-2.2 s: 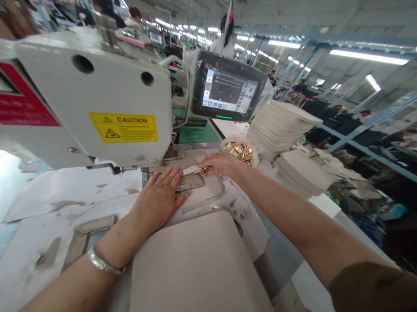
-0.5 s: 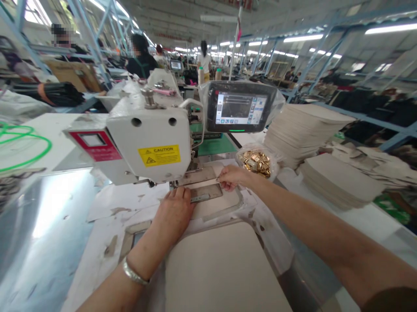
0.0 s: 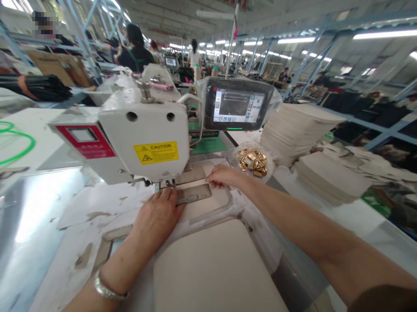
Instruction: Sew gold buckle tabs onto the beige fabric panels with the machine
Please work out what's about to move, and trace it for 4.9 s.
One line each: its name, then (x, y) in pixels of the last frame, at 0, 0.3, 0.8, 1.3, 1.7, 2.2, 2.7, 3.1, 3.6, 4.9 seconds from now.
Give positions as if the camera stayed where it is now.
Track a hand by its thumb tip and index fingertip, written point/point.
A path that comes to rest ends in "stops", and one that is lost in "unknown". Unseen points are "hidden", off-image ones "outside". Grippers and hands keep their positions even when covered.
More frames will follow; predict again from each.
beige fabric panel: (197, 192) (182, 198) (161, 198) (185, 191) (199, 187) (201, 187) (224, 173) (252, 175) outside hidden
beige fabric panel: (212, 271) (212, 271) (212, 271) (212, 271) (212, 271) (212, 271) (250, 274) (253, 273) (252, 276) (265, 204)
beige fabric tab: (190, 185) (176, 187) (156, 188) (180, 182) (193, 179) (195, 179) (217, 172) (240, 171) hidden hidden
gold buckle: (208, 181) (196, 183) (177, 183) (201, 180) (214, 176) (216, 175) (234, 162) (266, 162) hidden hidden
left hand: (181, 203)/(177, 195) (168, 206)/(161, 201) (148, 209)/(141, 201) (165, 211)/(164, 194) (176, 214)/(176, 196) (208, 244)/(208, 228) (209, 249)/(214, 256) (210, 248)/(210, 254) (215, 241)/(208, 244) (215, 249)/(217, 229)
right hand: (207, 182)/(210, 182) (196, 184)/(199, 187) (174, 187)/(179, 188) (197, 181)/(199, 182) (211, 177)/(214, 178) (209, 178)/(217, 177) (231, 161)/(233, 160) (269, 163)/(271, 160) (294, 228)/(275, 210) (259, 176)/(259, 178)

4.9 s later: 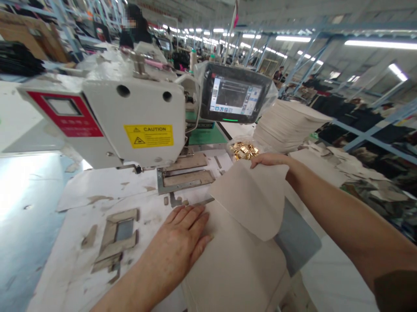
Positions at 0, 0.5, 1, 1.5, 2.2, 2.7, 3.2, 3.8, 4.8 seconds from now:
beige fabric panel: (255, 195) (237, 189) (219, 183) (202, 178) stops
left hand: (207, 235)/(210, 217) (207, 235)/(210, 216) (197, 233)/(201, 215) (165, 231)/(182, 215) (166, 229)/(180, 210) (168, 229)/(184, 211) (167, 229)/(184, 209) (170, 216)/(192, 204) (130, 247)/(147, 227)

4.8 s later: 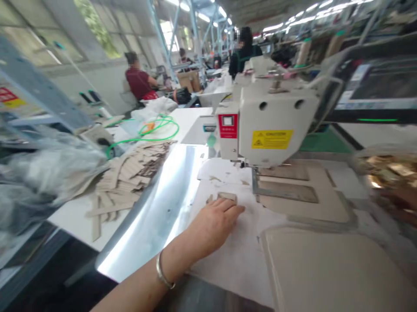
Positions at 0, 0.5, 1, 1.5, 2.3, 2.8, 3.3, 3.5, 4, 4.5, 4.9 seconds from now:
beige fabric tab: hidden hidden hidden (307, 190) (291, 179) (292, 180) stops
gold buckle: hidden hidden (320, 193) (313, 191) (309, 178) (306, 178) (311, 181) (310, 181) (318, 180) (318, 182) (311, 179)

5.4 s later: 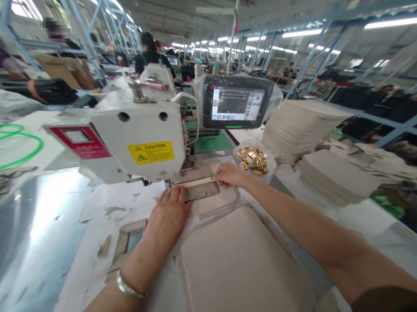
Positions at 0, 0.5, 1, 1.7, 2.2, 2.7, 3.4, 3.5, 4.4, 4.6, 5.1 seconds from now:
beige fabric panel: (206, 190) (204, 192) (198, 192) (163, 202) (178, 193) (198, 187) (201, 190) (201, 188) (383, 256) outside hidden
beige fabric panel: (240, 262) (240, 262) (240, 262) (240, 262) (240, 262) (240, 262) (240, 262) (240, 262) (256, 290) (256, 274) (247, 197)
beige fabric tab: (197, 182) (197, 183) (191, 183) (159, 191) (174, 184) (193, 179) (194, 181) (195, 179) hidden hidden hidden
gold buckle: (215, 178) (215, 178) (210, 180) (178, 187) (193, 179) (213, 175) (216, 176) (216, 174) hidden hidden hidden
left hand: (187, 202)/(184, 189) (191, 201)/(186, 193) (182, 202)/(178, 194) (150, 212)/(140, 205) (162, 205)/(159, 193) (175, 208)/(178, 194) (185, 223)/(186, 218) (202, 232)/(201, 224) (221, 241)/(226, 252) (220, 235)/(223, 240) (223, 244)/(228, 239)
right hand: (213, 178)/(217, 178) (214, 179)/(217, 180) (208, 181)/(210, 182) (173, 191)/(179, 191) (193, 181)/(194, 182) (212, 176)/(214, 176) (213, 180)/(217, 179) (217, 173)/(218, 174) (404, 222)/(401, 216) (317, 248)/(292, 223) (258, 184)/(254, 184)

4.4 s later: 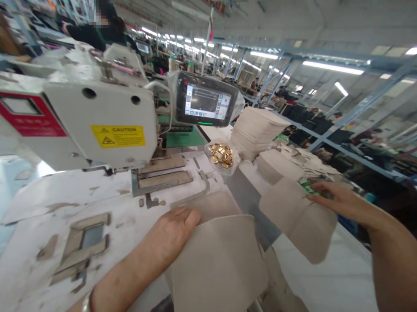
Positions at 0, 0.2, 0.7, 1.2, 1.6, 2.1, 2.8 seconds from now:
beige fabric panel: (298, 217) (292, 248) hidden hidden hidden hidden hidden
beige fabric panel: (218, 258) (219, 246) (214, 187) (178, 179) stops
left hand: (189, 222)/(193, 230) (188, 216)/(191, 220) (191, 223)/(196, 219) (140, 234)/(153, 215) (141, 231)/(156, 212) (146, 225)/(164, 208) (145, 221)/(166, 203)
right hand: (308, 193)/(308, 190) (260, 214)/(247, 201) (224, 174)/(221, 174) (186, 165)/(183, 163) (187, 166)/(186, 164) (205, 200)/(200, 187) (199, 207)/(192, 194)

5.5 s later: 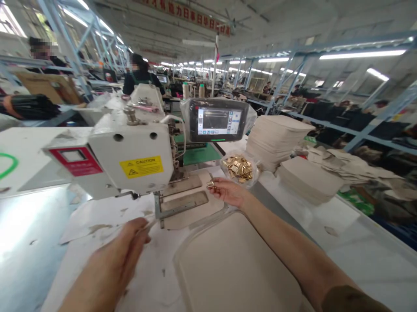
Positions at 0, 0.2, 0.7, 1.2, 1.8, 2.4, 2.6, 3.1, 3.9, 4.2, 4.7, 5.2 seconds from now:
beige fabric tab: hidden (188, 202) (201, 199) (197, 201) (184, 194) (186, 191) (186, 192) (184, 193) (185, 192) (186, 193) (186, 194) (186, 190)
gold buckle: (211, 185) (211, 190) (206, 194) (201, 196) (201, 191) (197, 185) (194, 187) (198, 188) (199, 187) (199, 188) (200, 187) (201, 182)
right hand: (212, 182)/(212, 181) (209, 190)/(206, 185) (209, 192)/(204, 192) (204, 197)/(200, 195) (203, 195)/(199, 195) (194, 188)/(200, 186) (191, 191)/(198, 187) (195, 192)/(204, 188) (199, 189)/(206, 189) (199, 190)/(206, 189) (199, 191)/(207, 188) (200, 185)/(204, 184)

